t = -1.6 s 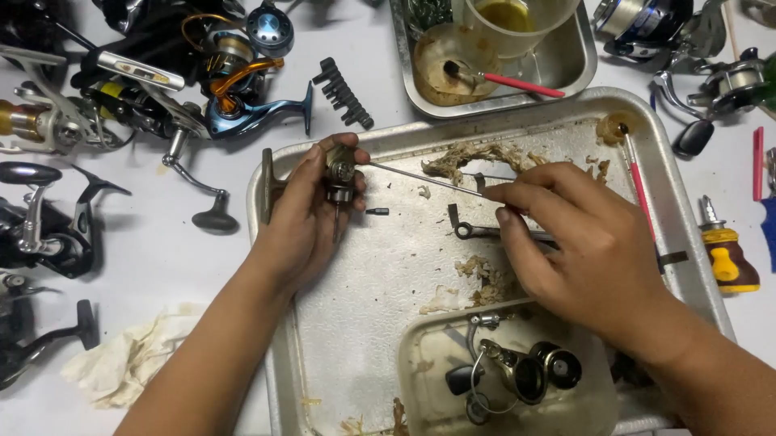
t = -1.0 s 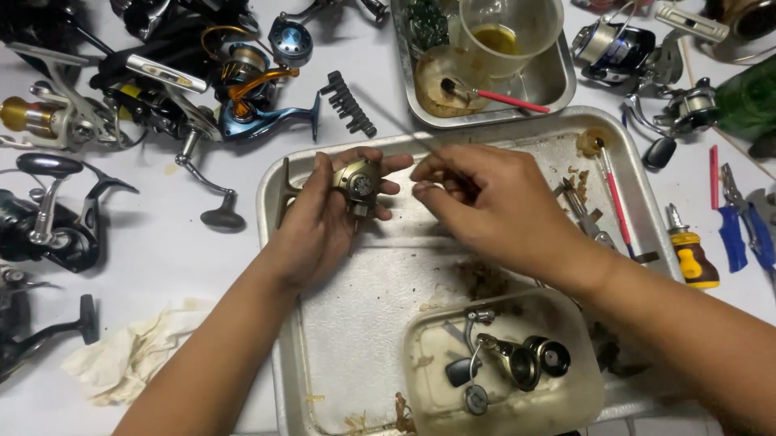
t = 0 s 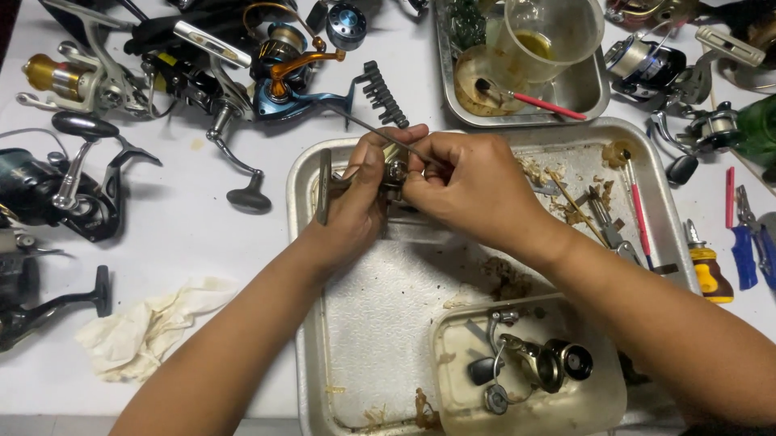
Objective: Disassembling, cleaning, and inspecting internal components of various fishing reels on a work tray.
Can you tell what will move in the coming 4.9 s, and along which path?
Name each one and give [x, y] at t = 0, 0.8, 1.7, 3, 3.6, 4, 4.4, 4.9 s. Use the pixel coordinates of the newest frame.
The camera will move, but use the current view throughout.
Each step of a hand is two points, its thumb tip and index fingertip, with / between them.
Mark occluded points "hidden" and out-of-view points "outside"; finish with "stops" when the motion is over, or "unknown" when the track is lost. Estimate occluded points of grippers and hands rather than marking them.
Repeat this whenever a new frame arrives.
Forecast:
bronze spinning reel body: [382, 173] [336, 152] [376, 176] [383, 185] [399, 190] [405, 193] stops
round reel side cover: [373, 153] [344, 142] hidden hidden hidden hidden hidden hidden
long screwdriver with clear and red handle: [418, 154] [449, 152] [493, 221] [495, 218] [512, 213] stops
left hand: [373, 152]/[412, 138] [312, 121]/[354, 115] [422, 173]/[422, 141] [426, 175]/[424, 153] [427, 192]/[423, 149] [432, 195]/[429, 156] [433, 200]/[432, 163] [425, 195]/[426, 159]
right hand: [416, 182]/[417, 190] [428, 186]/[442, 184] [517, 256]/[496, 217] [516, 248]/[497, 212] [521, 221]/[519, 208] [515, 222]/[516, 210] [522, 218]/[523, 217] [516, 222]/[518, 221]

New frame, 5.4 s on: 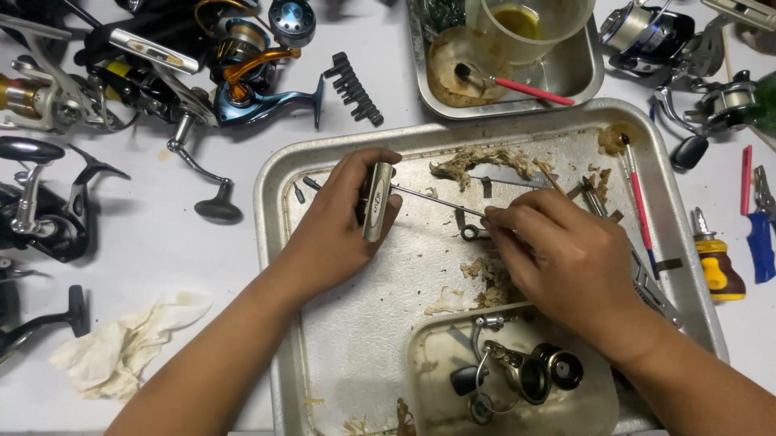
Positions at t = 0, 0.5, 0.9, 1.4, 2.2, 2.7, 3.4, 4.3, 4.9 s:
bronze spinning reel body: [375, 200] [371, 196] [352, 187] [360, 188] [364, 189] [369, 191] [372, 186] [384, 172] [365, 156]
long screwdriver with clear and red handle: [485, 216] [494, 210] [491, 213] [464, 228] [477, 232] [477, 224] [478, 221] [478, 216] [512, 198]
left hand: [397, 201]/[396, 160] [395, 197]/[395, 158] [354, 174]/[386, 141] [367, 179]/[399, 144] [375, 188]/[397, 141] [371, 182]/[402, 171] [360, 177]/[395, 158] [383, 185]/[375, 128] [359, 165]/[356, 119]
right hand: [491, 222]/[494, 216] [497, 218]/[500, 213] [497, 229]/[494, 213] [489, 247]/[469, 229] [485, 236]/[486, 231] [491, 224]/[489, 222] [489, 221]/[491, 223] [492, 224]/[491, 219] [518, 200]/[519, 197]

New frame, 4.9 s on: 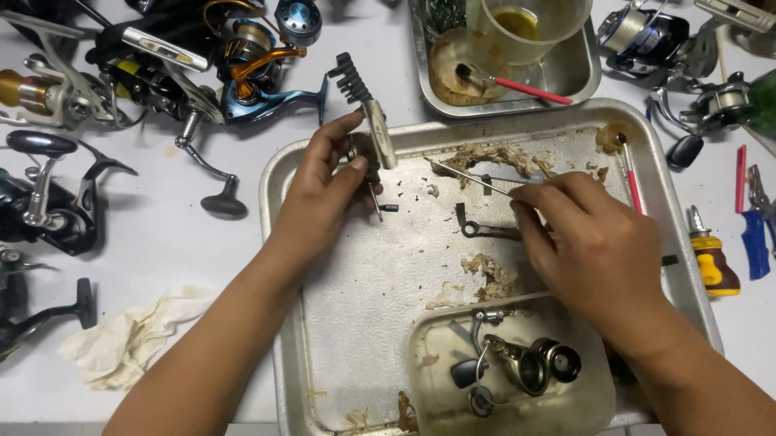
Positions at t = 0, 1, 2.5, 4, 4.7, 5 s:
bronze spinning reel body: [369, 155] [330, 138] [348, 150] [357, 162] [368, 149] [370, 153]
round reel side cover: hidden [345, 140] [361, 145] [376, 164] [381, 155] [382, 158]
long screwdriver with clear and red handle: [512, 196] [530, 240] stops
left hand: [363, 163]/[360, 119] [332, 154]/[345, 110] [323, 147]/[362, 126] [383, 182]/[391, 137] [373, 170]/[360, 108] [370, 174]/[346, 102]
right hand: [518, 198]/[519, 195] [564, 190]/[560, 184] [528, 212]/[531, 188] [516, 190]/[517, 180] [563, 229]/[560, 220] [548, 272]/[573, 272]

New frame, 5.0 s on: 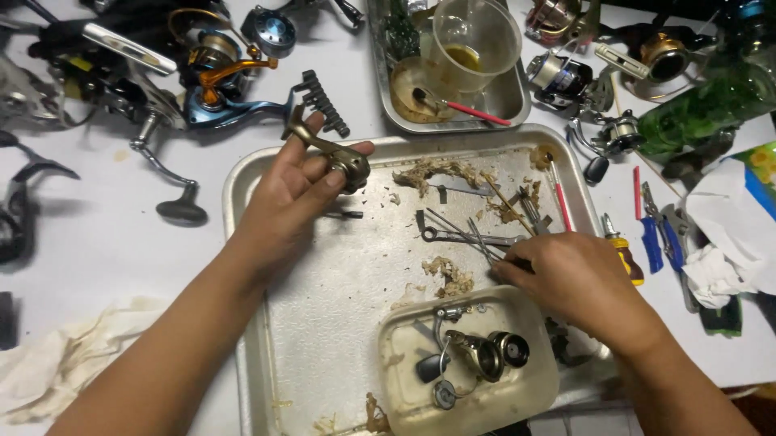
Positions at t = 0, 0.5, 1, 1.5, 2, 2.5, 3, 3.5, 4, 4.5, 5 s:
bronze spinning reel body: [341, 160] [341, 162] [341, 163] [342, 169] [347, 173] [347, 172] [346, 171] [343, 175] [347, 175] [352, 178] [382, 217]
round reel side cover: [352, 165] [354, 168] [350, 161] [353, 169] [356, 171] [358, 172] [358, 173] [356, 177] [361, 177] [365, 182] [399, 222]
screwdriver with dark pink handle: [492, 264] [513, 250] [483, 207] [422, 214] [404, 215] [404, 218] [405, 218] [401, 217] [400, 218] [413, 208] [423, 202]
left hand: [344, 176]/[316, 113] [343, 180]/[322, 113] [337, 173]/[340, 133] [341, 175]/[339, 164] [341, 177]/[351, 167] [341, 180]/[344, 162] [346, 181]/[339, 170] [356, 192]/[338, 168] [345, 187]/[349, 173] [345, 188]/[351, 172] [382, 220]/[404, 199]
right hand: [497, 272]/[517, 272] [520, 263]/[524, 271] [496, 216]/[462, 182] [438, 230]/[415, 202] [434, 233]/[407, 207] [432, 238]/[408, 211] [430, 239]/[410, 211] [424, 241]/[405, 209] [428, 237]/[403, 213] [441, 226]/[419, 201] [411, 243]/[404, 212]

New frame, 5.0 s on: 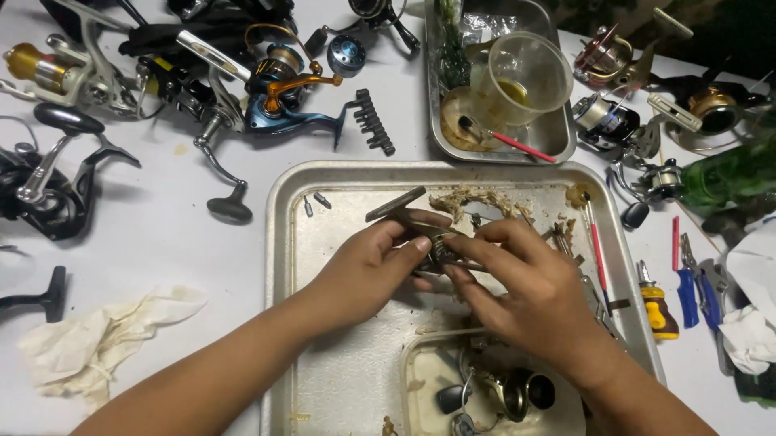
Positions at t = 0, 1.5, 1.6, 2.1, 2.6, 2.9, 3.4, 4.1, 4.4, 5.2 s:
bronze spinning reel body: [427, 239] [421, 240] [421, 241] [418, 243] [412, 240] [416, 228] [418, 230] [418, 232] [418, 232] [350, 239]
round reel side cover: [444, 246] [519, 207] [520, 211] [501, 217] [498, 218] [500, 215] [497, 216] [497, 216] [496, 216] [511, 214]
screwdriver with dark pink handle: [479, 230] [541, 233] [540, 237] [531, 238] [530, 236] [533, 230] [534, 226] [532, 227] [533, 227] [540, 223]
left hand: [428, 241]/[449, 223] [403, 224]/[423, 233] [402, 222]/[422, 231] [408, 217]/[426, 223] [406, 219]/[422, 220] [410, 224]/[417, 227] [414, 232]/[421, 229] [416, 232]/[422, 222] [415, 230]/[420, 222] [352, 259]/[357, 218]
right hand: [454, 268]/[452, 237] [546, 204]/[514, 202] [544, 204]/[509, 198] [528, 207]/[483, 211] [526, 204]/[489, 218] [522, 198]/[476, 204] [515, 196]/[479, 200] [513, 197]/[475, 200] [512, 199]/[476, 200] [524, 189]/[489, 196]

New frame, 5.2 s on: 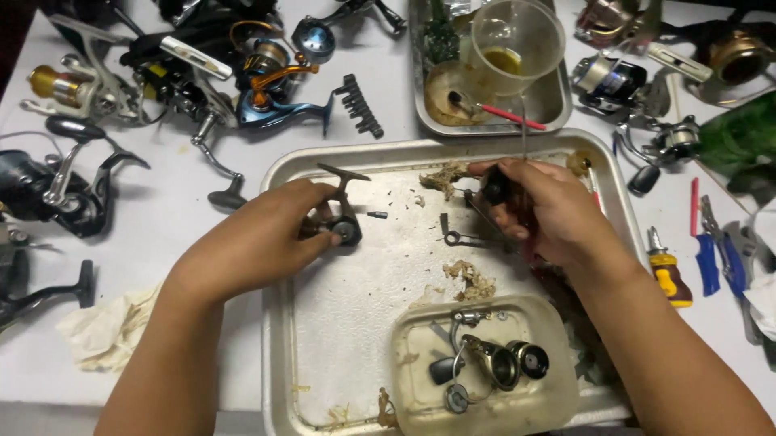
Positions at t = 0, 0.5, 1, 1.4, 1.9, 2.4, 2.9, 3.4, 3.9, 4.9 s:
round reel side cover: [495, 187] [485, 192] [510, 150] [525, 107] [523, 109] [495, 31] outside outside [479, 5] [466, 44]
screwdriver with dark pink handle: [527, 194] [524, 189] [555, 181] [574, 151] [574, 149] [514, 226] [526, 230] stops
small red-handled brush: [497, 113] [497, 113] [497, 113] [497, 113] [497, 113] [497, 113] [508, 104] outside outside [553, 16]
left hand: [333, 240]/[339, 201] [335, 248]/[317, 237] [494, 193]/[511, 126] [502, 130]/[528, 75] [512, 133]/[534, 88] [495, 61]/[507, 8] [502, 8]/outside [480, 16]/outside [477, 26]/outside [462, 67]/[471, 19]
right hand: [505, 160]/[472, 171] [496, 173]/[478, 177] [532, 130]/[513, 128] [549, 106]/[538, 106] [538, 131]/[531, 132] [519, 220]/[509, 197] [519, 126]/[526, 125] outside outside [555, 23]/[557, 15]

